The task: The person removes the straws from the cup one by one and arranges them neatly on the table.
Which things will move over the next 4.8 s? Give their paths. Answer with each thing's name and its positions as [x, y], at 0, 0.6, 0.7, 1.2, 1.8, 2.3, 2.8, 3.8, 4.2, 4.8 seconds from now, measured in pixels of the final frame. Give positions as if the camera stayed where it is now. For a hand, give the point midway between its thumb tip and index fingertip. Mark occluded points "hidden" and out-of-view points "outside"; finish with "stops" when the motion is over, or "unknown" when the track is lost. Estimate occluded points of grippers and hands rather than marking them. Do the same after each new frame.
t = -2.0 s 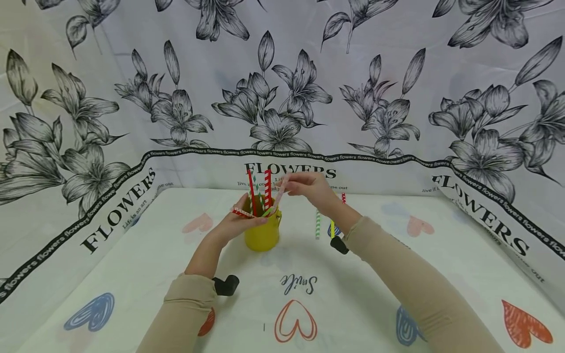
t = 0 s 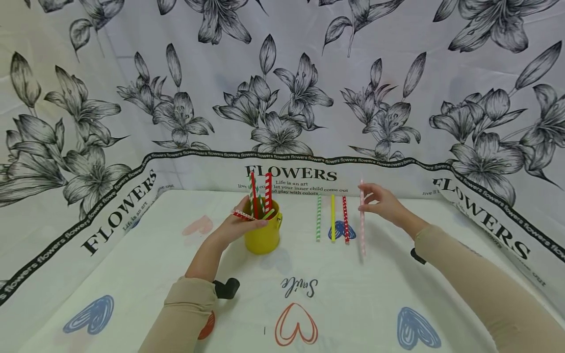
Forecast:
pink patterned straw: [362, 218] [359, 224] [360, 226] [360, 230] [361, 230] [359, 224] stops
right hand: [354, 198] [350, 207] [350, 209] [351, 216] [353, 230] [351, 224] [352, 222] [339, 208] [309, 199] [268, 194]

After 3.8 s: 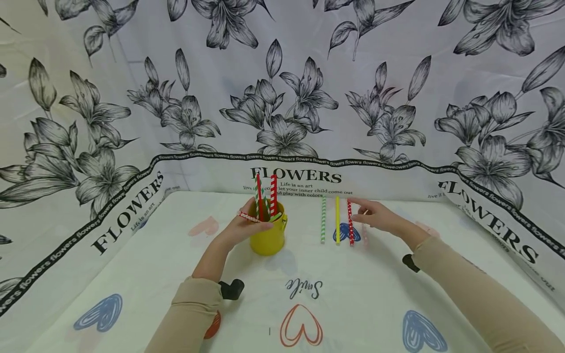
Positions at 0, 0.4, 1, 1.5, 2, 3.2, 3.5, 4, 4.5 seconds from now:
red and white striped straw: [272, 200] [272, 200] [272, 200] [271, 200] [274, 191] [322, 173] [342, 183] [359, 193] [373, 197]
right hand: [344, 210] [314, 201] [273, 196] [263, 194] [265, 179] [313, 143] [332, 153] [354, 168] [366, 178]

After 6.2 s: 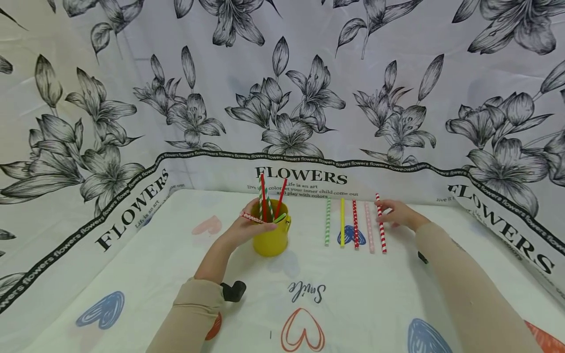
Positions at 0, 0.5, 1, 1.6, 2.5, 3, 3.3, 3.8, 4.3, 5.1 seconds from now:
right hand: [370, 212] [371, 218] [374, 225] [376, 224] [375, 223] [373, 218] [371, 202] [337, 189] [285, 196] [240, 214]

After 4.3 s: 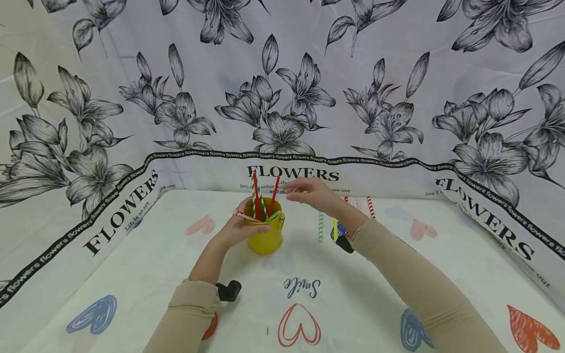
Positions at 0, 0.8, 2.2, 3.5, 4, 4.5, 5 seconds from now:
red straw with white dots: [247, 218] [246, 217] [268, 194] [348, 182] [375, 193] [392, 198] [396, 206]
right hand: [278, 194] [233, 213] [263, 175] [342, 154] [369, 167] [387, 178] [389, 188]

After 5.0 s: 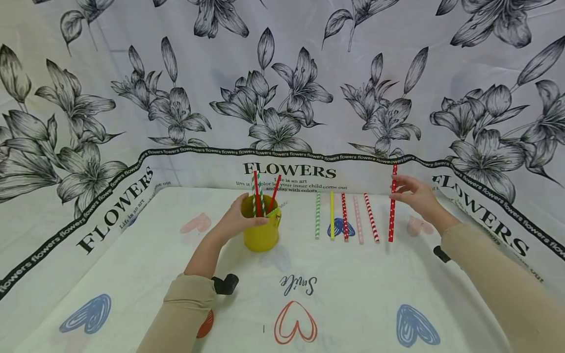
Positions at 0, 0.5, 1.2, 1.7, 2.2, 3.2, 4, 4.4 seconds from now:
red straw with white dots: [393, 203] [389, 211] [386, 218] [386, 221] [386, 221] [386, 219] [382, 216] [382, 216]
right hand: [386, 185] [379, 193] [376, 205] [378, 215] [378, 220] [378, 216] [381, 216] [372, 219]

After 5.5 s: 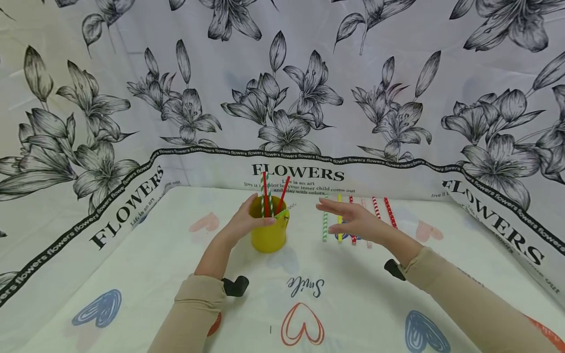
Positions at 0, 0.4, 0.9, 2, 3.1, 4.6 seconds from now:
white straw with small red dots: [287, 209] [287, 209] [287, 209] [288, 210] [342, 204] [325, 289]
right hand: [317, 215] [295, 212] [280, 208] [284, 208] [344, 176] [316, 252]

